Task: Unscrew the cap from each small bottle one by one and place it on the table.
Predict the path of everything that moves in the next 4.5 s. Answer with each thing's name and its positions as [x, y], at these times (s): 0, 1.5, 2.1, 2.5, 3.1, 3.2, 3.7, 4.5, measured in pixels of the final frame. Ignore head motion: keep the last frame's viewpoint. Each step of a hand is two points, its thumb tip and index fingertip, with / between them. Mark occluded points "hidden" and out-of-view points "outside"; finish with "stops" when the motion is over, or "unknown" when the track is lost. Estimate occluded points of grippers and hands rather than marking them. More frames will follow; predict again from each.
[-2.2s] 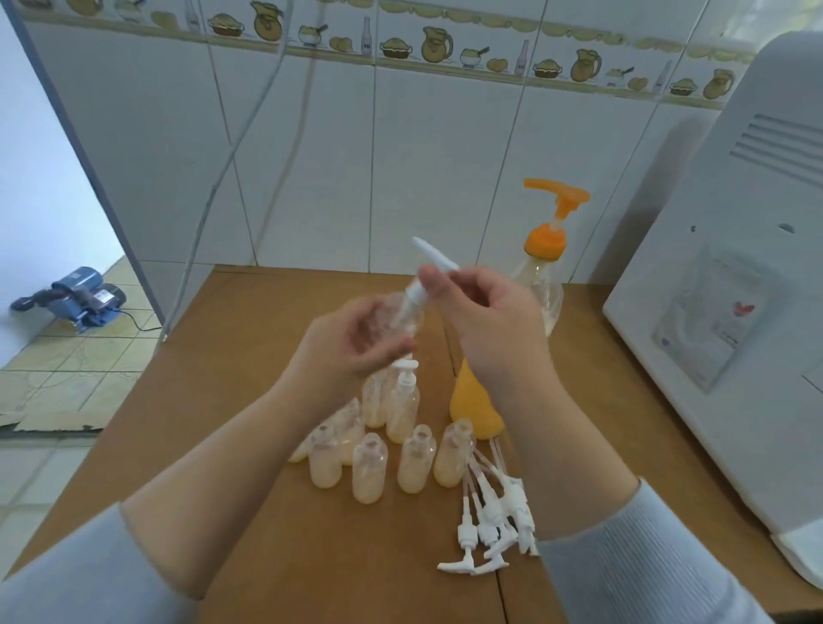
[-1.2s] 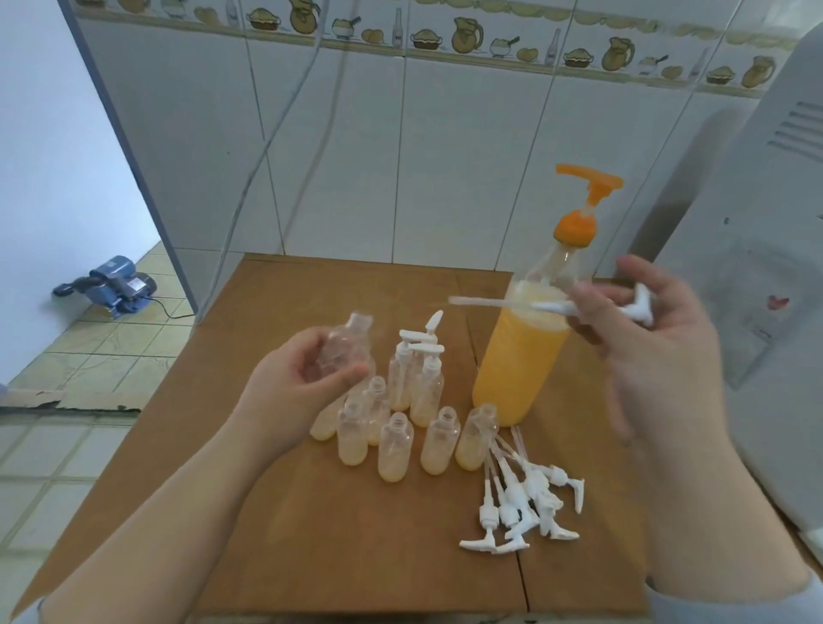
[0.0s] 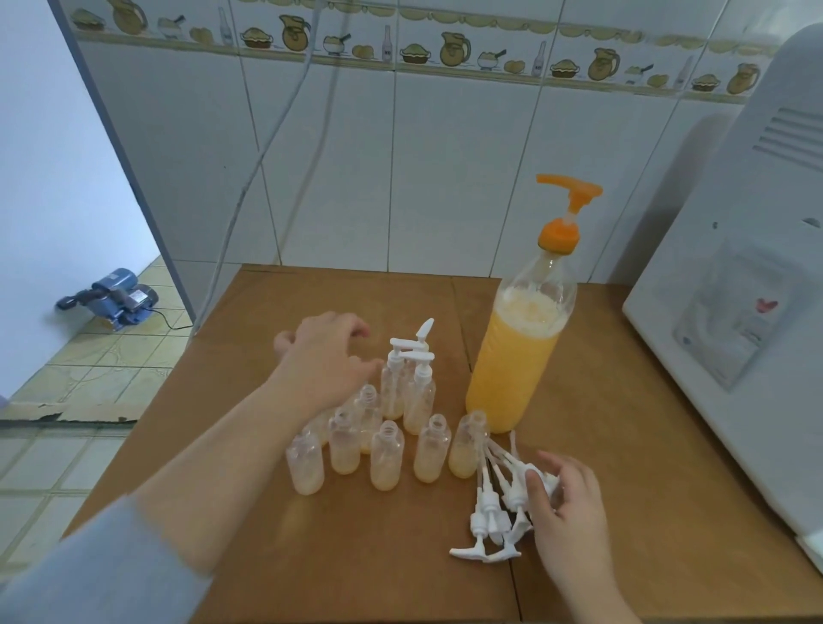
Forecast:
small clear bottle: [393, 386] [363, 356] [390, 396] [377, 397] [386, 377] [384, 369] [329, 366] [346, 465]
white pump cap: [400, 350] [346, 275] [443, 324] [420, 313] [461, 307] [452, 296] [567, 318] [542, 472]
left hand: [383, 349]/[374, 327] [373, 296]/[381, 316] [456, 394]/[432, 360] [429, 370]/[425, 390] [453, 381]/[434, 365] [448, 373]/[434, 357] [371, 367]/[356, 342] [377, 478]/[360, 428]
right hand: [531, 469]/[533, 449] [462, 312]/[459, 298] [410, 334]/[412, 289] [443, 339]/[461, 259] [428, 315]/[469, 245] [433, 318]/[470, 247] [560, 318]/[571, 302] [536, 480]/[536, 466]

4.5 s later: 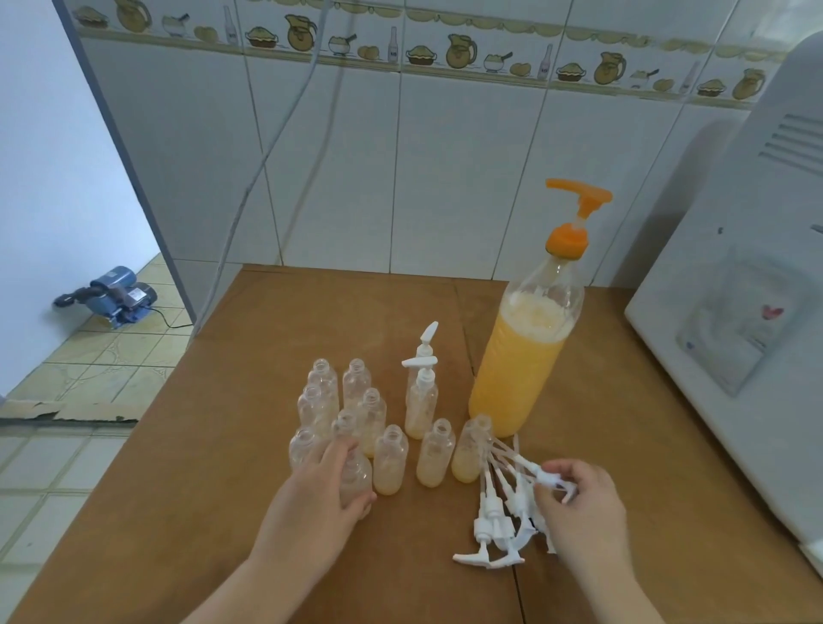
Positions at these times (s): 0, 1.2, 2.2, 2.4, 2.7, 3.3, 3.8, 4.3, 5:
small clear bottle: [352, 471] [357, 490] stops
small clear bottle: [420, 407] [419, 391] [437, 403] [448, 423] [449, 418] [443, 431] [413, 361] [429, 364] [424, 429]
white pump cap: [548, 479] [550, 450] stops
white pump cap: [424, 372] [430, 346] [488, 318] [533, 333] [515, 341] [525, 351] [632, 345] [594, 461] [558, 480]
left hand: [381, 483]/[364, 432] [430, 332]/[419, 343] [445, 374]/[458, 415] [456, 373]/[469, 434] [459, 375]/[464, 435] [454, 392]/[457, 445] [436, 366]/[419, 345] [444, 381]/[430, 348] [431, 407]/[432, 389]
right hand: [540, 486]/[540, 471] [519, 431]/[516, 414] [479, 326]/[460, 322] [490, 343]/[493, 282] [506, 340]/[507, 301] [505, 357]/[517, 297] [643, 353]/[648, 316] [590, 472]/[634, 443] [537, 484]/[564, 446]

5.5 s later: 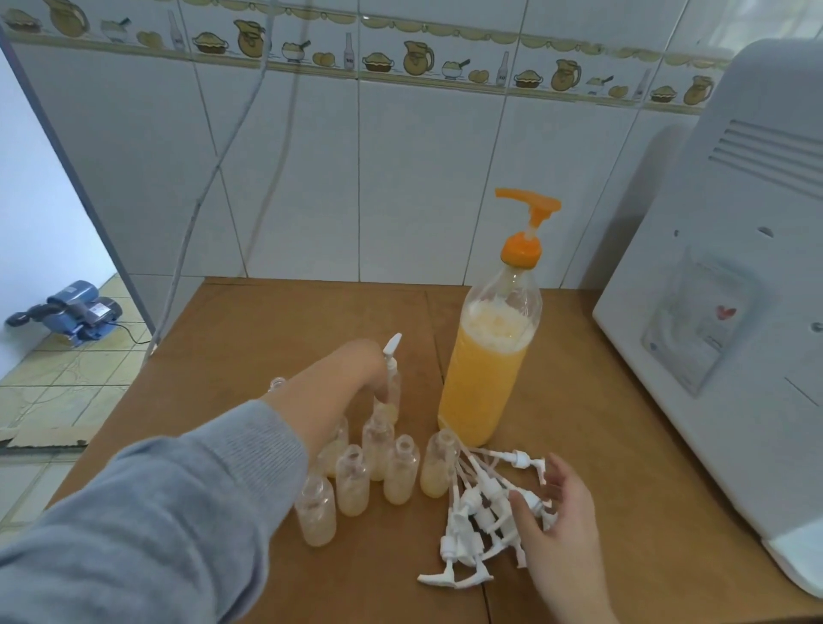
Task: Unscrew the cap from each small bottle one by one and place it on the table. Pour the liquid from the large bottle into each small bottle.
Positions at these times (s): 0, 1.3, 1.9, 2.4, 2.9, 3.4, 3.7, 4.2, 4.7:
small clear bottle: [387, 392] [296, 376] [281, 404] [343, 391] [323, 345] [253, 344] [157, 397] [194, 474] [211, 453]
white pump cap: [532, 504] hidden [490, 527] [490, 527] [490, 527] hidden hidden hidden hidden
white pump cap: [390, 351] [320, 280] [383, 303] [427, 330] [579, 410] [509, 500] [483, 506] hidden hidden
left hand: [390, 395]/[367, 374] [368, 312]/[363, 313] [382, 378]/[388, 395] [414, 401]/[400, 397] [371, 345]/[357, 321] [300, 337]/[288, 316] [212, 385]/[198, 370] [240, 488]/[227, 448] [307, 567]/[274, 529]
right hand: [510, 492]/[543, 448] [406, 321]/[418, 287] [423, 320]/[420, 282] [427, 335]/[462, 271] [601, 380]/[612, 365] [500, 502]/[506, 472] [489, 513]/[499, 472] [517, 507]/[540, 467] [630, 227]/[637, 192]

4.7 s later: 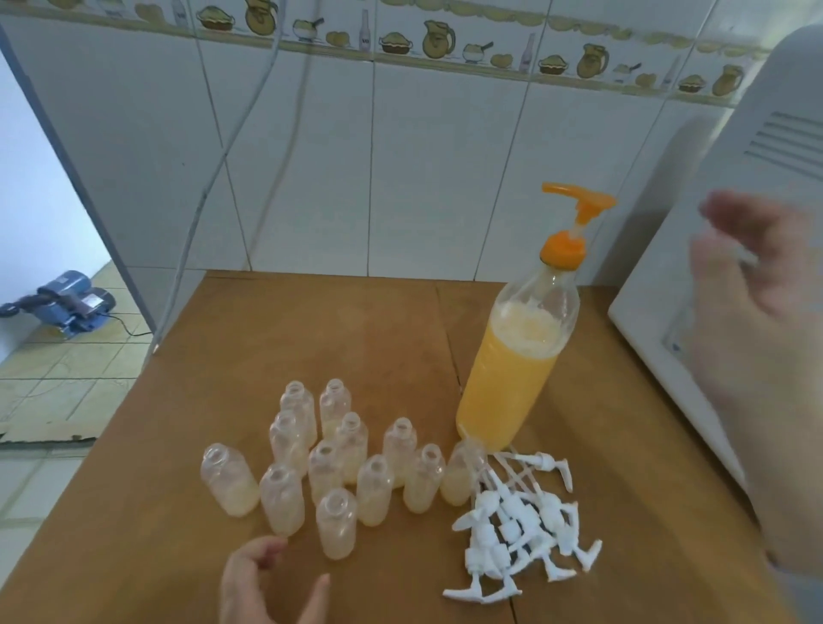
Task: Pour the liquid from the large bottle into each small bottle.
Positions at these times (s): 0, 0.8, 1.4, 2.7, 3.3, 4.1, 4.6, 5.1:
small clear bottle: [337, 522] [315, 475] [488, 249] [511, 220] [514, 220] [509, 245] stops
left hand: [331, 588]/[294, 545] [370, 466]/[365, 427] [491, 266]/[478, 215] [499, 231]/[509, 166] [495, 236]/[509, 173] [497, 258]/[509, 195] stops
right hand: [706, 230]/[715, 192] [582, 179]/[542, 192] [599, 181]/[548, 186] [600, 212]/[581, 183] [602, 197]/[573, 183] [586, 226]/[567, 212] [579, 227]/[567, 210] [579, 227]/[563, 212]

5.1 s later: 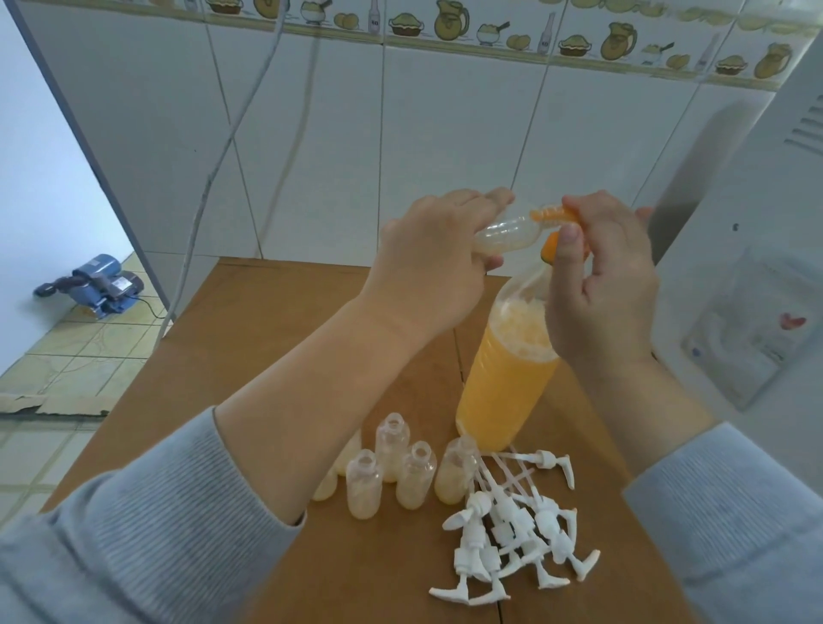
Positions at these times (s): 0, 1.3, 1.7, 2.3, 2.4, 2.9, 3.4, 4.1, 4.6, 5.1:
small clear bottle: [503, 235] [511, 230] [514, 225] [512, 239] [507, 237] [513, 238] [515, 238] [518, 224] [522, 226] [516, 226]
left hand: [490, 251]/[505, 184] [499, 244]/[515, 179] [504, 239]/[516, 171] [509, 254]/[514, 187] [504, 253]/[507, 187] [507, 253]/[515, 186] [507, 252]/[514, 185] [512, 240]/[516, 170] [519, 245]/[516, 180] [511, 243]/[511, 175]
right hand: [580, 219]/[567, 203] [587, 217]/[582, 197] [583, 207]/[581, 186] [581, 224]/[577, 203] [577, 218]/[569, 199] [586, 217]/[572, 198] [602, 214]/[568, 207] [599, 205]/[579, 185] [606, 204]/[583, 181] [602, 200]/[577, 185]

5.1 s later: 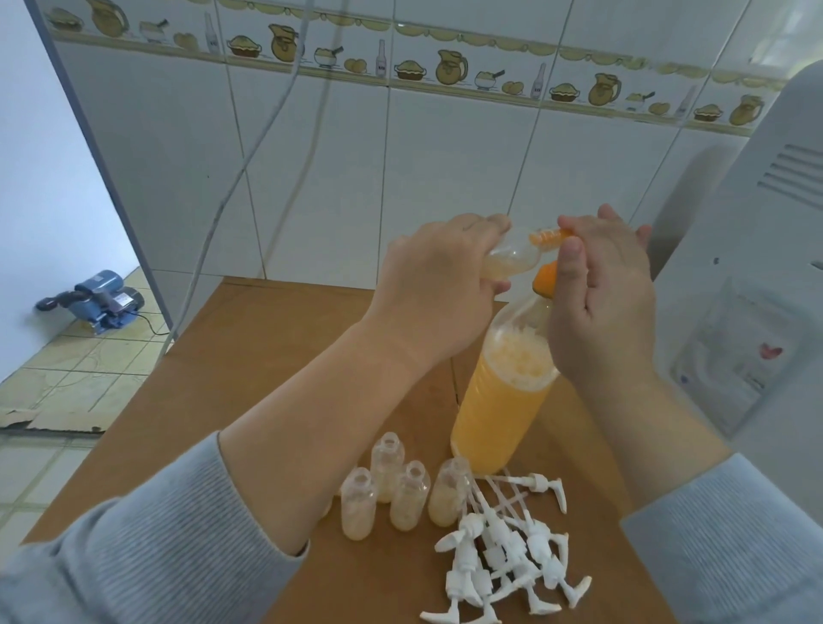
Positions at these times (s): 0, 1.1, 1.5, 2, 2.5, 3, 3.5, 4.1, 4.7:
small clear bottle: [507, 257] [510, 255] [504, 269] [495, 265] [451, 294] [313, 435] [321, 521] [324, 534] [327, 535]
small clear bottle: hidden hidden [208, 471] [208, 471] [208, 471] [208, 471] [208, 471] [208, 471] [223, 486]
left hand: [502, 273]/[502, 212] [504, 271]/[504, 208] [503, 284]/[504, 221] [498, 284]/[496, 223] [452, 276]/[474, 268] [350, 448]/[346, 394] [348, 552]/[343, 495] [360, 545]/[327, 476] [245, 497]/[228, 454]
right hand: [583, 237]/[562, 222] [594, 234]/[566, 217] [582, 255]/[562, 236] [575, 246]/[556, 227] [590, 236]/[566, 213] stops

